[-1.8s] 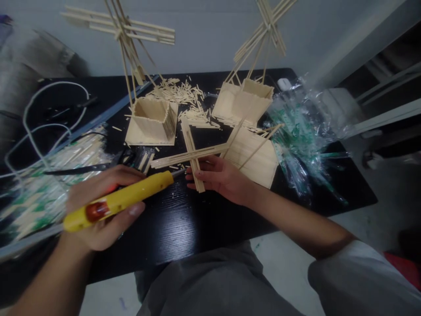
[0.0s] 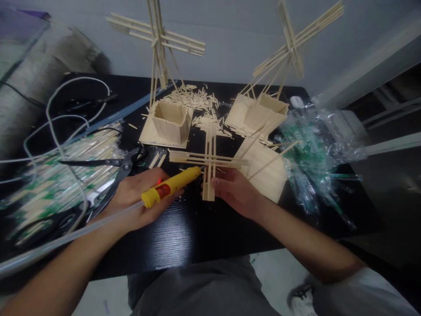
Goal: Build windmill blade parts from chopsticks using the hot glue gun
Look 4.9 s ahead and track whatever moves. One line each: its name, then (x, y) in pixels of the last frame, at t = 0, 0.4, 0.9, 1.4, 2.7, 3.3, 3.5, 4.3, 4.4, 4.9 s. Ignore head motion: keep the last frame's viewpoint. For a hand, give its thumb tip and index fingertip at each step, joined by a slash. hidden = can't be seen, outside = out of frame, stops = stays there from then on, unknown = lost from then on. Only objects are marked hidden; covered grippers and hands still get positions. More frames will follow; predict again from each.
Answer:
left hand: (174, 189)/(165, 196) (175, 189)/(168, 191) (173, 190)/(168, 191) (175, 192)/(166, 195) (174, 191)/(171, 188) stops
right hand: (208, 180)/(203, 169) (203, 190)/(203, 175) (203, 193)/(202, 175) (204, 187)/(204, 174) (212, 180)/(206, 169) (207, 186)/(204, 171) (208, 184)/(205, 170) (213, 182)/(207, 170) (213, 182)/(207, 170) (205, 186)/(206, 170)

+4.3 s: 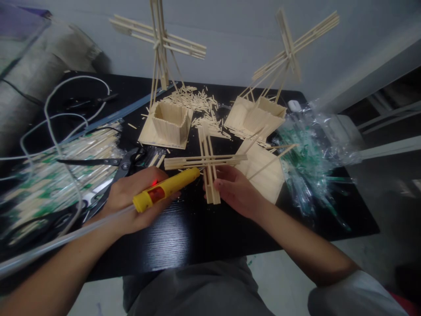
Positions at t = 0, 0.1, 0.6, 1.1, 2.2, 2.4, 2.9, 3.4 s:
yellow hot glue gun: (166, 189) (166, 188) (166, 193) (108, 169) (138, 166) (137, 166) (138, 169) (139, 174)
cross-shaped chopstick windmill blade assembly: (207, 162) (207, 161) (209, 160) (208, 162) (201, 170) (201, 170) (205, 173) (207, 176)
left hand: (172, 191)/(170, 190) (171, 190)/(170, 189) (172, 194)/(169, 190) (129, 169)/(133, 166) (178, 179)/(164, 172) (179, 179)/(168, 168) (181, 180)/(164, 174) (184, 187)/(166, 178)
right hand: (212, 183)/(206, 171) (211, 183)/(206, 171) (204, 187)/(205, 172) (206, 184)/(210, 171) (200, 193)/(201, 176) stops

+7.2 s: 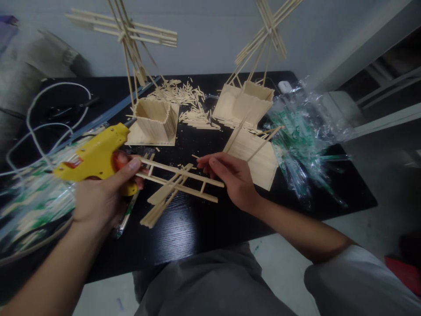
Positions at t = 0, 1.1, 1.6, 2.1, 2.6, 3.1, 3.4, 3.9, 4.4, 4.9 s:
yellow hot glue gun: (97, 158) (97, 164) (96, 165) (86, 157) (91, 156) (125, 179) (143, 191) (147, 191) stops
cross-shaped chopstick windmill blade assembly: (175, 183) (177, 186) (178, 189) (171, 187) (177, 175) (199, 154) (199, 155) (198, 157) (197, 158) (193, 158)
left hand: (152, 163)/(127, 164) (148, 168)/(129, 171) (147, 170)/(127, 173) (139, 164)/(118, 162) (128, 153)/(127, 152) unknown
right hand: (205, 160)/(197, 164) (188, 190)/(186, 185) (188, 183)/(196, 182) (190, 177)/(192, 185) (192, 178)/(186, 187) (192, 176)/(191, 166) (192, 179)/(191, 165) (190, 182)/(189, 171) (191, 182)/(189, 171) (195, 179)/(189, 173)

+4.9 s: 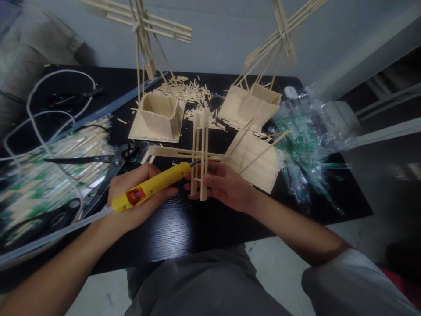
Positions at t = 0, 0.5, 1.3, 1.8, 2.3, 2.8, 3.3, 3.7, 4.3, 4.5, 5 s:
yellow hot glue gun: (151, 187) (147, 189) (108, 171) (87, 152) (101, 153) (107, 153) (112, 156) (116, 157) (116, 159) (117, 159) (120, 159)
cross-shaped chopstick windmill blade assembly: (199, 156) (195, 157) (196, 152) (180, 169) (185, 167) (181, 176) (181, 185) (182, 187) (184, 187) stops
left hand: (176, 187)/(159, 190) (175, 186)/(158, 190) (157, 173)/(136, 183) (145, 160)/(120, 162) (159, 174)/(129, 167) (158, 172)/(129, 165) (160, 176)/(133, 170) (168, 178)/(136, 171) (167, 180)/(137, 172) stops
right hand: (202, 177)/(194, 171) (205, 168)/(193, 171) (194, 179)/(198, 164) (189, 190)/(197, 174) (195, 182)/(198, 176) (195, 192)/(220, 159) (193, 200)/(196, 186) (191, 210)/(190, 185) (192, 207)/(190, 191) (195, 207)/(191, 190) (192, 204)/(190, 193)

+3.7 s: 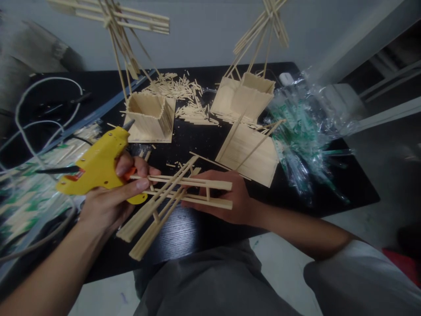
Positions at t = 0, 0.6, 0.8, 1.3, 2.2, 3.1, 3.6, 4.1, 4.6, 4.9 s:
yellow hot glue gun: (99, 164) (99, 166) (100, 166) (104, 166) (108, 167) (111, 163) (115, 163) (123, 163) stops
cross-shaped chopstick windmill blade assembly: (173, 189) (176, 189) (177, 189) (178, 188) (177, 186) (188, 169) (190, 165) (192, 163) (191, 164) (190, 167)
left hand: (156, 181)/(124, 176) (156, 183)/(126, 177) (157, 185)/(125, 180) (158, 183)/(129, 178) (158, 182)/(132, 179) (153, 169)/(133, 175) (153, 162)/(140, 172) (164, 174)/(145, 176) (149, 166)/(150, 170) (138, 157)/(153, 172)
right hand: (183, 212)/(181, 186) (184, 209)/(182, 192) (186, 209)/(183, 192) (184, 206)/(182, 195) (182, 204)/(183, 192) (188, 178)/(195, 180) (190, 171)/(200, 175) (190, 166)/(201, 173) (190, 167)/(201, 173) (189, 170)/(200, 174)

